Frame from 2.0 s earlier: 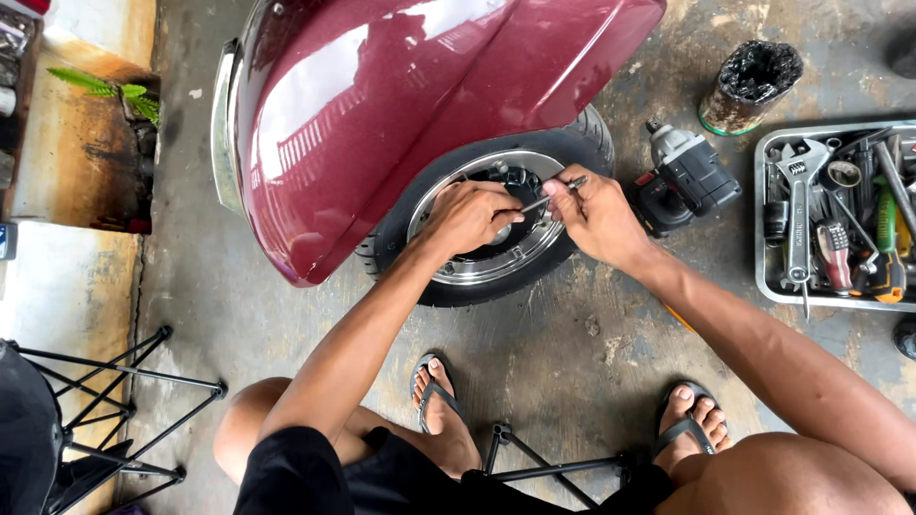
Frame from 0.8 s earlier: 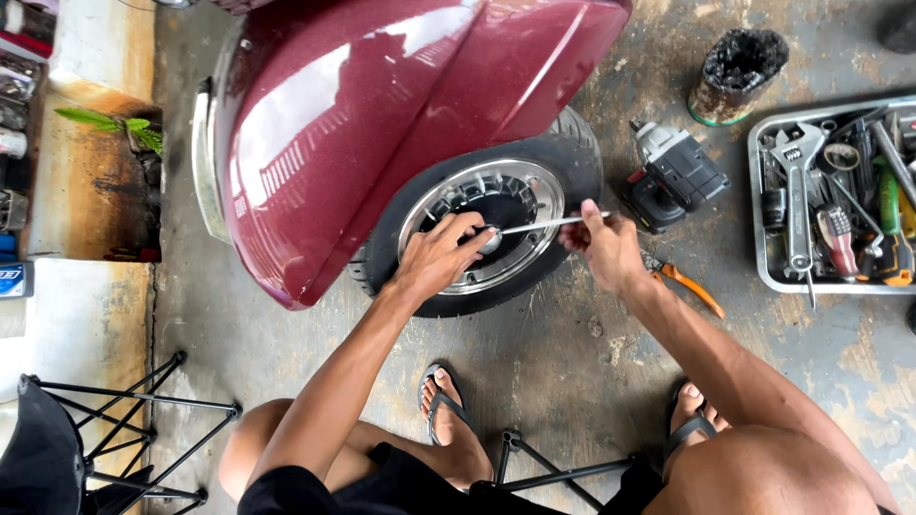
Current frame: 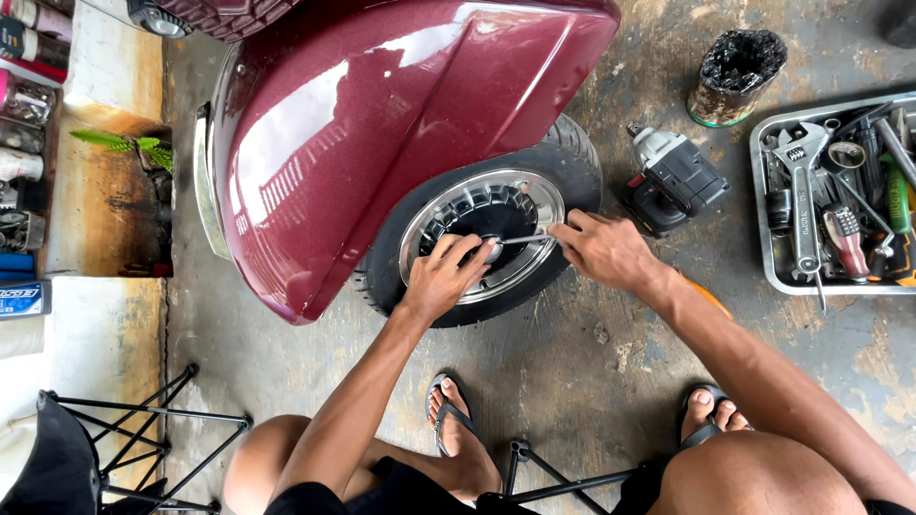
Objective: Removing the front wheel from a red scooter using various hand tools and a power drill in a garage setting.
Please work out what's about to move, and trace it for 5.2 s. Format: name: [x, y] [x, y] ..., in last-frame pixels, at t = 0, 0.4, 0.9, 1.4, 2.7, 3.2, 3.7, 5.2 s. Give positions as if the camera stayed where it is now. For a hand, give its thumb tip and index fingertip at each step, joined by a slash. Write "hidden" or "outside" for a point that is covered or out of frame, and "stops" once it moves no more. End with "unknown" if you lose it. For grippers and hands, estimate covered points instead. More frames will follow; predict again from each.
thin metal pry rod: [541, 237] [537, 244] [537, 246] [531, 242] [542, 254] [539, 251] [546, 254] [534, 276]
small chrome hub cap: [491, 249] [490, 249] [490, 249] [487, 250] [495, 253] [498, 250] [499, 252] [531, 291]
left hand: [484, 259]/[493, 243] [485, 260]/[493, 242] [485, 258]/[489, 242] [487, 258]/[483, 245] [491, 260]/[488, 245] [490, 261]/[489, 242] [495, 264]/[492, 242] [529, 298]/[523, 283]
right hand: [558, 242]/[559, 238] [548, 247]/[565, 256] [548, 247]/[566, 261] [552, 246]/[553, 248] [541, 252]/[559, 265] [541, 252]/[556, 266] [544, 256]/[557, 266] [522, 298]/[535, 277]

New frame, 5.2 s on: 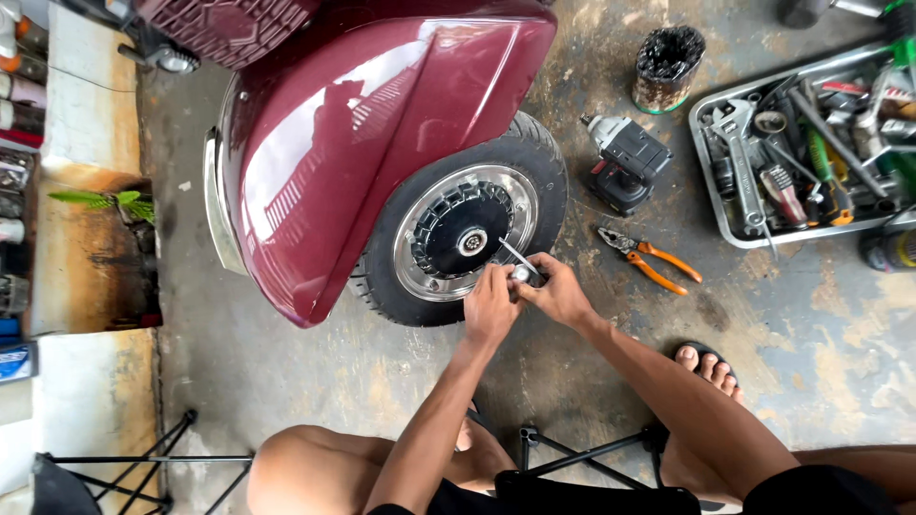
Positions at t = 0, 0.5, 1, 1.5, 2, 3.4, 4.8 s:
thin metal pry rod: [521, 259] [589, 271] [631, 237] [683, 163] [676, 161] [669, 190] [669, 190]
small chrome hub cap: [520, 273] [599, 286] [637, 241] [678, 191] [672, 191] [660, 197] [660, 197]
metal socket: hidden hidden hidden hidden hidden [512, 251] [475, 251]
left hand: [519, 282]/[512, 268] [444, 291]/[435, 273] [474, 292]/[470, 272] [572, 241]/[576, 211] [649, 180]/[642, 139] [449, 247]/[453, 207] [393, 246]/[372, 238]
right hand: [512, 285]/[522, 265] [592, 298]/[604, 278] [632, 258]/[653, 239] [665, 192]/[688, 187] [677, 193]/[684, 185] [507, 249]/[516, 235] [613, 208]/[642, 190]

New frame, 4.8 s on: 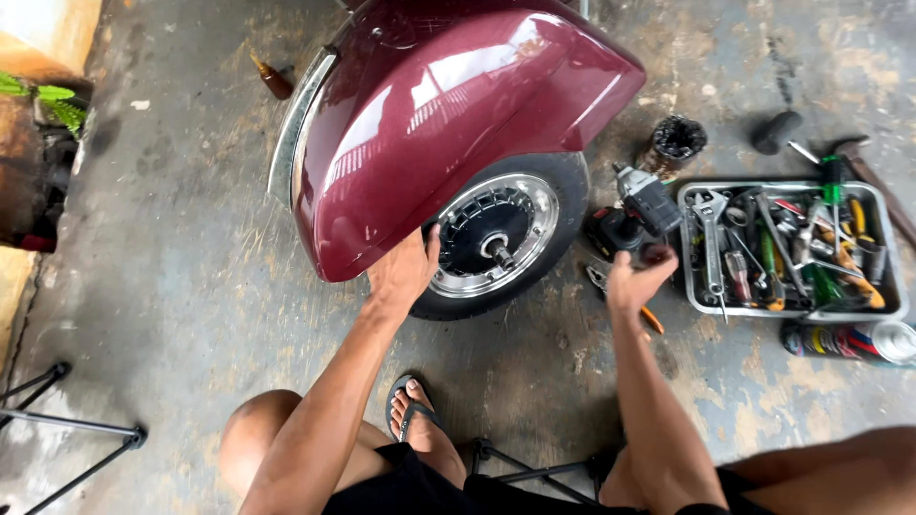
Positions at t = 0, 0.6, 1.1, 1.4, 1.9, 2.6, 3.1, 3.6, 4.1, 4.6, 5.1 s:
cordless impact wrench: [640, 209] [661, 210] [625, 286] [606, 292] [556, 325] [532, 318] [529, 318] [532, 317] [535, 307] stops
left hand: [436, 228]/[415, 214] [436, 229]/[416, 206] [445, 225]/[424, 206] [447, 226]/[426, 211] [441, 227]/[427, 220] [428, 273]/[356, 247] [424, 274]/[362, 258] [431, 259]/[370, 242] [427, 262]/[371, 244] [422, 274]/[380, 252] [419, 275]/[378, 250]
right hand: [620, 253]/[650, 244] [637, 221]/[643, 221] [592, 275]/[589, 299] [582, 293]/[563, 320] [531, 327]/[533, 332] [511, 322]/[510, 336] [505, 325]/[505, 323] [530, 321]/[530, 305] [526, 319]/[529, 296] [519, 322]/[524, 298] [516, 323]/[521, 298]

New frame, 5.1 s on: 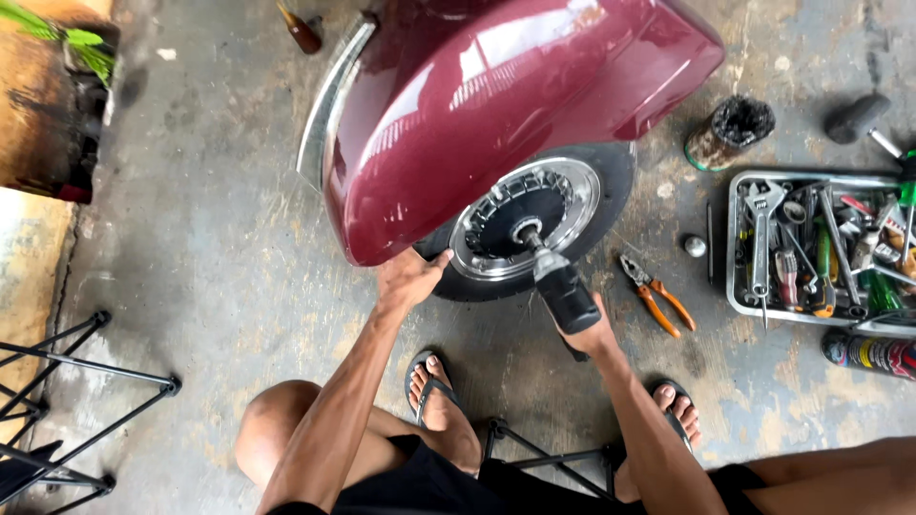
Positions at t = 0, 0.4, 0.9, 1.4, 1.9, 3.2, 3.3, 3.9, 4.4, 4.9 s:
cordless impact wrench: [565, 293] [574, 301] [587, 321] [602, 311] [640, 318] [644, 334] [647, 330] [752, 198] [726, 164] [734, 163]
metal socket: [534, 240] [535, 242] [546, 269] hidden hidden [586, 275] [596, 264] [634, 243] [660, 227] [660, 242]
left hand: [448, 258]/[407, 229] [454, 262]/[382, 240] [540, 243]/[559, 253] [559, 243]/[574, 254] [600, 264]/[614, 273] [593, 275]/[582, 270] [607, 267]/[596, 260] [645, 225]/[637, 212] [662, 238]/[656, 229] [656, 260]/[648, 235]
right hand: [544, 310]/[551, 284] [546, 319]/[552, 290] [561, 336]/[569, 306] [580, 339]/[598, 314] [622, 350]/[634, 345] [622, 318]/[648, 308] [624, 314]/[653, 306] [713, 197]/[705, 209] [687, 172]/[696, 162] [705, 243]/[736, 220]

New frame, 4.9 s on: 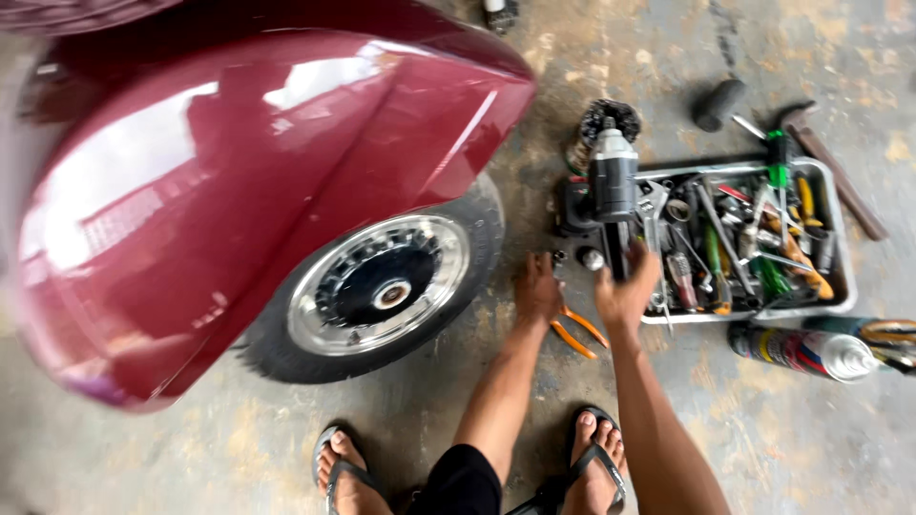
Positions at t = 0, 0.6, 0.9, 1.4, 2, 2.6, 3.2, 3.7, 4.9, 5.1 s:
metal socket: [565, 270] [571, 295] stops
claw hammer with wooden handle: [833, 170] [833, 170] [833, 170] [833, 170] [833, 170] [833, 170] [822, 162] [901, 161] [426, 344] [433, 360]
scooter front wheel with chrome rim: [378, 285] [378, 285] [378, 285] [378, 283] [368, 276] [368, 276] [368, 276] [368, 276] [395, 269] [394, 274]
left hand: [563, 285]/[549, 261] [500, 302]/[493, 293] [421, 313]/[411, 299] [294, 287]/[243, 275] [354, 264]/[314, 239] [734, 233]/[735, 188] [724, 206]/[730, 177] [721, 196]/[752, 162] [337, 280]/[284, 235] [319, 283]/[262, 256]
right hand: [600, 271]/[625, 243] [554, 337]/[572, 313] [566, 320]/[576, 309] [676, 251]/[674, 245] [689, 236]/[693, 229] [821, 206]/[828, 197] [842, 219]/[855, 188] [912, 196]/outside [407, 388]/[418, 376] [413, 390]/[414, 389]

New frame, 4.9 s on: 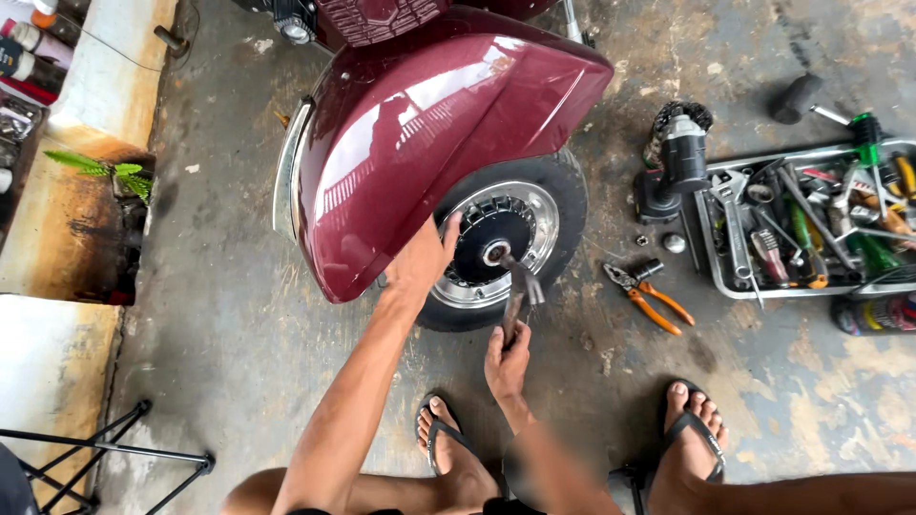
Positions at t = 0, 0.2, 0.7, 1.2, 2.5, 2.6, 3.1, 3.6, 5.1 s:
claw hammer with wooden handle: [515, 298] [522, 310] [510, 300] [512, 301] [507, 301] [513, 307] [512, 311] [514, 300] [627, 309]
left hand: [458, 220]/[425, 188] [451, 209]/[410, 204] [442, 225]/[410, 225] [438, 225]/[411, 217] [440, 231]/[421, 230] [438, 229]/[419, 227] [439, 221]/[419, 222] [445, 207]/[414, 209] [483, 225]/[449, 204]
right hand: [500, 330]/[509, 324] [505, 332]/[506, 334] [495, 320]/[491, 335] [495, 323]/[490, 333] [496, 320]/[493, 328] [497, 322]/[495, 329] [497, 323]/[497, 328] [501, 322]/[501, 327] [617, 323]/[632, 322]

